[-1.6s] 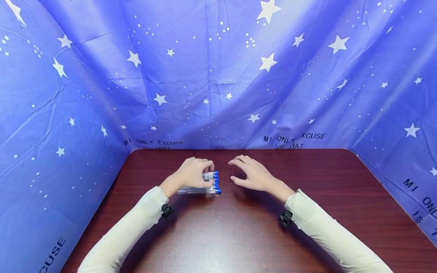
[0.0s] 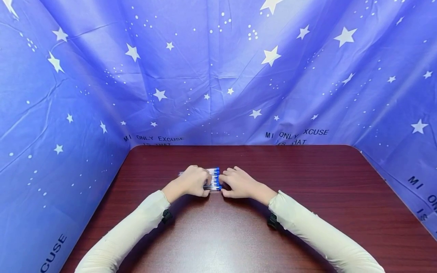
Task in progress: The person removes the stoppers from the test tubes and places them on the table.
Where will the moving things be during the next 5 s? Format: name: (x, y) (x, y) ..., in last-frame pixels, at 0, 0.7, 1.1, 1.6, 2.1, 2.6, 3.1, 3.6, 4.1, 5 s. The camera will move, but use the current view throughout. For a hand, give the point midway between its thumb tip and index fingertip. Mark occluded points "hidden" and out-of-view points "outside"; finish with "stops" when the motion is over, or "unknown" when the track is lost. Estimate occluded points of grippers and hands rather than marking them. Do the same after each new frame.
clear test tube: (199, 189) (199, 189) (200, 189) (201, 191) (203, 185) (208, 173) (217, 159) (224, 156) stops
blue stopper: (220, 188) (220, 189) (221, 189) (221, 190) (224, 185) (230, 171) (240, 157) (248, 156) stops
left hand: (213, 189) (212, 190) (213, 191) (214, 192) (215, 187) (220, 174) (230, 160) (239, 157) stops
right hand: (229, 189) (229, 190) (229, 190) (230, 191) (232, 188) (238, 173) (249, 160) (256, 157) stops

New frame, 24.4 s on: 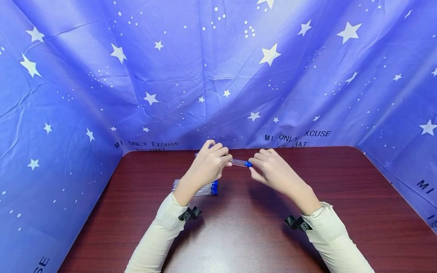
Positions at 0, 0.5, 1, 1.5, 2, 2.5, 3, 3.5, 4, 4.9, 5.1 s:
clear test tube: (221, 159) (221, 160) (220, 160) (220, 159) (220, 158) (219, 157) (219, 157) (221, 157) (223, 157) (233, 174) (235, 179)
blue stopper: (249, 164) (248, 165) (248, 163) (248, 164) (248, 163) (248, 163) (249, 161) (251, 156) (252, 150) (264, 158) (265, 161)
left hand: (236, 161) (236, 162) (235, 162) (235, 160) (235, 159) (234, 157) (233, 158) (236, 158) (238, 157) (247, 177) (248, 181)
right hand: (258, 167) (257, 167) (256, 164) (256, 165) (256, 165) (257, 164) (258, 163) (258, 159) (259, 152) (273, 159) (274, 163)

